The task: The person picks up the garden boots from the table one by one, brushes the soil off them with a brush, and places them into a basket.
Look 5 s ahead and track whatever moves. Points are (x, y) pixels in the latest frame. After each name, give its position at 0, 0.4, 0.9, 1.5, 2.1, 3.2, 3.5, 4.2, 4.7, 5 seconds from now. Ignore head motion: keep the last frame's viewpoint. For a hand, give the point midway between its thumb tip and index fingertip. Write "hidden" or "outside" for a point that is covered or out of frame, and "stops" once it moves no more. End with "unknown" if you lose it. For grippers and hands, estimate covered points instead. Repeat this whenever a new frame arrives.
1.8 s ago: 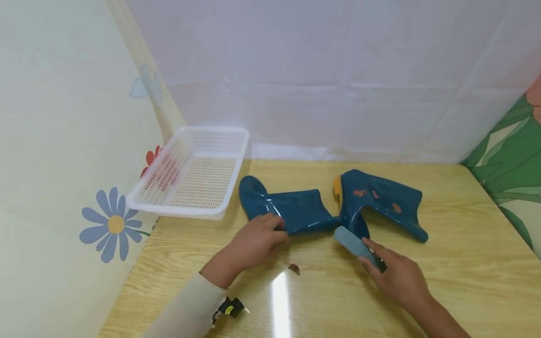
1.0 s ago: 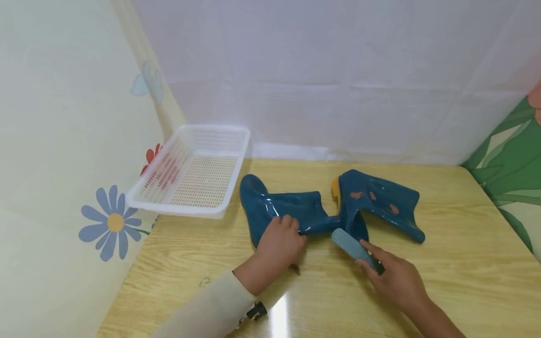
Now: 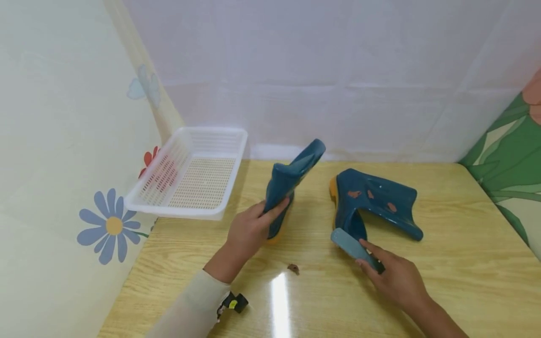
light blue scrub brush: (356, 250) (357, 250) (356, 251) (354, 251) (353, 251) (317, 220) (312, 220) (311, 219) (315, 219) (312, 223)
left hand: (270, 209) (268, 220) (263, 208) (259, 208) (254, 210) stops
right hand: (350, 252) (350, 252) (350, 253) (349, 253) (347, 253) (312, 224) (307, 224) stops

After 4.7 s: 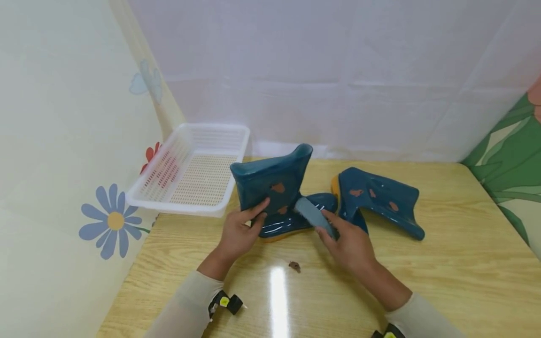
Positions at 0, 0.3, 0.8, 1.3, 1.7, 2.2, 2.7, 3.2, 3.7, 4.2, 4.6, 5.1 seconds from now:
light blue scrub brush: (316, 217) (314, 221) (313, 219) (317, 217) (319, 219) (318, 220) (318, 219) (315, 218) (317, 215) (321, 222) (313, 235) (311, 229)
right hand: (310, 221) (309, 224) (308, 222) (311, 220) (314, 222) (312, 223) (312, 222) (310, 221) (312, 219) (315, 226) (308, 238) (307, 233)

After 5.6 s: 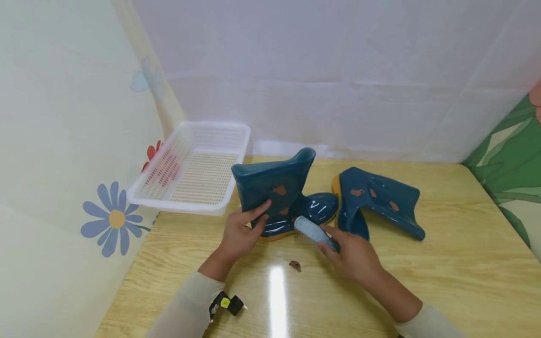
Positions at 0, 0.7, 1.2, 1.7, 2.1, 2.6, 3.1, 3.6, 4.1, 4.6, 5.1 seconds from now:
light blue scrub brush: (315, 233) (315, 235) (311, 222) (308, 228) (307, 226) (304, 226) (303, 226) (306, 230) (303, 229) (304, 228) (312, 230)
right hand: (310, 237) (311, 238) (307, 227) (304, 232) (303, 229) (301, 230) (299, 230) (301, 234) (297, 232) (300, 232) (307, 233)

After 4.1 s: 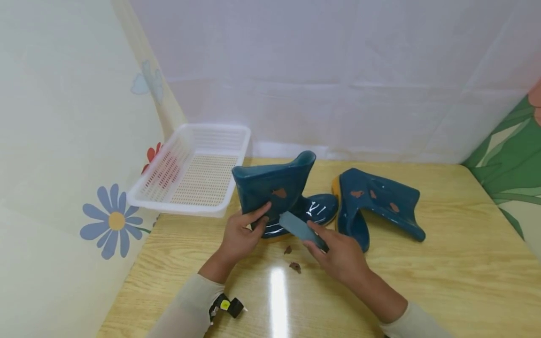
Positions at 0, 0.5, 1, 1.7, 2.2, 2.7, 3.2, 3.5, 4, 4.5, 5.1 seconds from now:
light blue scrub brush: (303, 230) (304, 229) (312, 231) (309, 234) (301, 214) (304, 217) (298, 210) (299, 214) (303, 211) (303, 213) (307, 216)
right hand: (298, 234) (300, 233) (307, 234) (304, 238) (298, 219) (299, 220) (294, 214) (294, 217) (299, 217) (299, 218) (304, 221)

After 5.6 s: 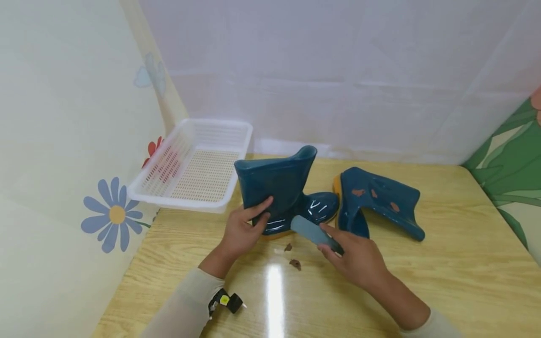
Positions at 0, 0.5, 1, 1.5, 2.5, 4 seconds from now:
teal rubber garden boot: (280, 192) (280, 193) (279, 191) (282, 192) (272, 185) (247, 150)
light blue scrub brush: (315, 234) (317, 242) (325, 238) (331, 239) (335, 250) (335, 251)
left hand: (261, 209) (262, 210) (262, 209) (263, 209) (254, 196) (232, 162)
right hand: (310, 238) (313, 245) (320, 241) (326, 240) (329, 251) (330, 253)

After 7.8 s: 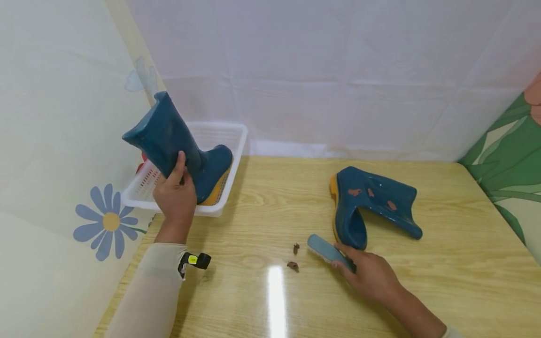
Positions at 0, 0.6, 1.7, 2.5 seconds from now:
teal rubber garden boot: (179, 150) (193, 155) (232, 167) (233, 170)
left hand: (174, 159) (188, 165) (217, 196) (224, 207)

